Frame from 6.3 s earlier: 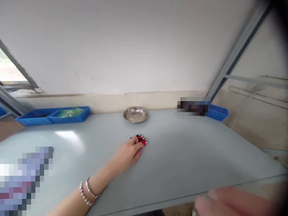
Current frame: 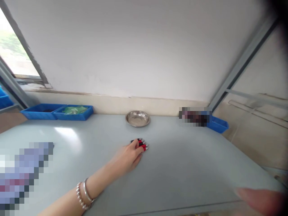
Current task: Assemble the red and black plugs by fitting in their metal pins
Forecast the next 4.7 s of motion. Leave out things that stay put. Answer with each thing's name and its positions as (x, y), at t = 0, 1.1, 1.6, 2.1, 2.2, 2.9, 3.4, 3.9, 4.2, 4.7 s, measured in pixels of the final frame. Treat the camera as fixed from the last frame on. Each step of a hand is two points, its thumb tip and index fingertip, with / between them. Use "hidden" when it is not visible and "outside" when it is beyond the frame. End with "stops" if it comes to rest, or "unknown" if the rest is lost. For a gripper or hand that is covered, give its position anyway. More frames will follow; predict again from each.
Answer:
black pen-like plug: (136, 140) (136, 140) (136, 140) (136, 140) (136, 140) (135, 139) (134, 137) (132, 136) (133, 137) (131, 132)
red pen-like plug: (144, 149) (144, 149) (144, 149) (144, 149) (144, 149) (140, 150) stops
small conical metal tip: (141, 139) (141, 139) (141, 139) (141, 139) (141, 139) (140, 138) (139, 135) (137, 133) (137, 133) (136, 130)

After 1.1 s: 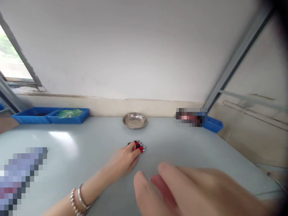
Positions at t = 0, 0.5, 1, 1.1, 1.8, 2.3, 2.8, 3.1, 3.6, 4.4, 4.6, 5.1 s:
black pen-like plug: (134, 142) (134, 142) (134, 142) (134, 142) (132, 141) (131, 139) (130, 138) (131, 139) (128, 134) (136, 135) stops
black pen-like plug: (139, 146) (139, 146) (137, 146) (137, 146) (135, 146) (135, 145) (135, 144) (135, 144) (136, 144) (134, 140) (134, 139) (133, 133)
red pen-like plug: (137, 144) (137, 144) (137, 144) (137, 144) (135, 144) (134, 143) (134, 142) (135, 142) (135, 142) (134, 138) (133, 136) (132, 130)
red pen-like plug: (140, 148) (140, 148) (140, 148) (140, 148) (137, 149) (137, 148) (138, 147) (138, 147) (138, 147) (135, 144) (135, 142) (136, 139)
red pen-like plug: (142, 151) (142, 151) (142, 151) (142, 151) (137, 152) (137, 151) (137, 150) (137, 150) (136, 151) (134, 147) (134, 146) (132, 142)
small conical metal tip: (138, 141) (138, 141) (138, 141) (138, 141) (138, 140) (136, 137) (135, 135) (135, 135) (134, 132) (143, 134) stops
small conical metal tip: (144, 147) (144, 147) hidden hidden hidden hidden hidden hidden hidden hidden hidden (142, 138)

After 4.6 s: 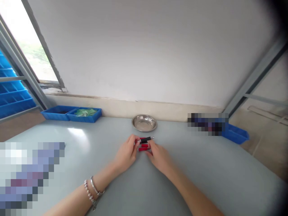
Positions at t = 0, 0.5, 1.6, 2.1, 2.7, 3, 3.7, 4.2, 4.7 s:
black pen-like plug: (146, 139) (145, 138) (147, 144) (145, 145) (147, 144) stops
black pen-like plug: (144, 142) (143, 136) stops
red pen-like plug: (145, 146) (145, 142) (147, 138) stops
red pen-like plug: (143, 149) (141, 145) hidden (144, 139) stops
left hand: (139, 143)/(139, 144) (138, 142)/(139, 143) (142, 148)/(144, 148) (142, 151)/(144, 142) (142, 147)/(142, 147) (142, 146)/(142, 149) (141, 144)/(141, 148) (140, 143)/(141, 146) (141, 145)/(140, 149)
right hand: (148, 152)/(148, 147) (147, 153)/(144, 147) (150, 139)/(154, 150) (150, 141)/(150, 150) (150, 138)/(152, 151) (150, 137)/(154, 151) (151, 135)/(157, 149) (151, 135)/(154, 148) (151, 135)/(154, 148)

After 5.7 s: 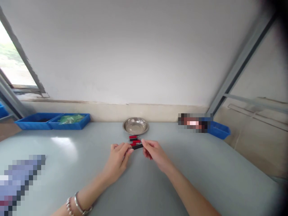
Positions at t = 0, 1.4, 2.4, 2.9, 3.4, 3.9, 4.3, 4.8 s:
black pen-like plug: (138, 146) (137, 146) (137, 156) (135, 149) stops
left hand: (132, 150)/(133, 153) (131, 148)/(130, 156) (131, 157)/(132, 156) (129, 147)/(129, 147) (128, 145)/(132, 144) (125, 144)/(125, 146) (130, 147)/(131, 150) (128, 146)/(128, 154)
right hand: (142, 139)/(146, 152) (142, 138)/(146, 151) (163, 140)/(167, 144) (147, 151)/(149, 154) (142, 156)/(141, 157) (141, 157)/(139, 157) (141, 141)/(144, 152) (141, 142)/(146, 151)

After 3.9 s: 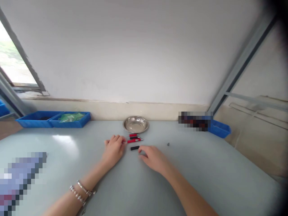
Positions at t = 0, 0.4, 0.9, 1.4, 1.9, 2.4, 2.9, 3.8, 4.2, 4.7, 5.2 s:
red pen-like plug: (131, 142) (137, 144) (136, 145) (136, 143) (136, 144) (136, 144) (132, 142) (135, 153) stops
small conical metal tip: (137, 140) hidden hidden hidden hidden hidden (145, 140) hidden hidden hidden hidden
left hand: (125, 143)/(125, 144) (130, 146)/(131, 149) (128, 144)/(128, 152) (128, 144)/(126, 154) (130, 144)/(127, 155) (131, 144)/(127, 155) (127, 139)/(122, 152) (128, 147)/(129, 146) (127, 144)/(131, 143) (131, 145)/(135, 145) (131, 145)/(135, 145)
right hand: (141, 156)/(139, 155) (142, 139)/(144, 151) (141, 141)/(146, 150) (142, 140)/(145, 149) (142, 142)/(143, 147) (142, 141)/(144, 149) (145, 141)/(143, 144) (158, 147)/(158, 148) (160, 146)/(160, 147) stops

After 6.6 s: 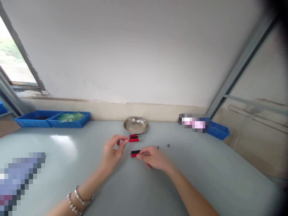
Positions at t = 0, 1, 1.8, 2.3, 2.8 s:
red pen-like plug: (134, 140) (138, 144) (136, 144) (137, 145) (138, 151)
small conical metal tip: (140, 140) hidden hidden hidden (156, 142)
left hand: (127, 140)/(127, 141) (131, 147)/(132, 149) (132, 145)/(128, 157) (133, 146)/(129, 157) (135, 149)/(129, 161)
right hand: (138, 153)/(140, 161) (143, 140)/(146, 151) (142, 143)/(143, 147) (143, 141)/(145, 150) (154, 143)/(154, 147)

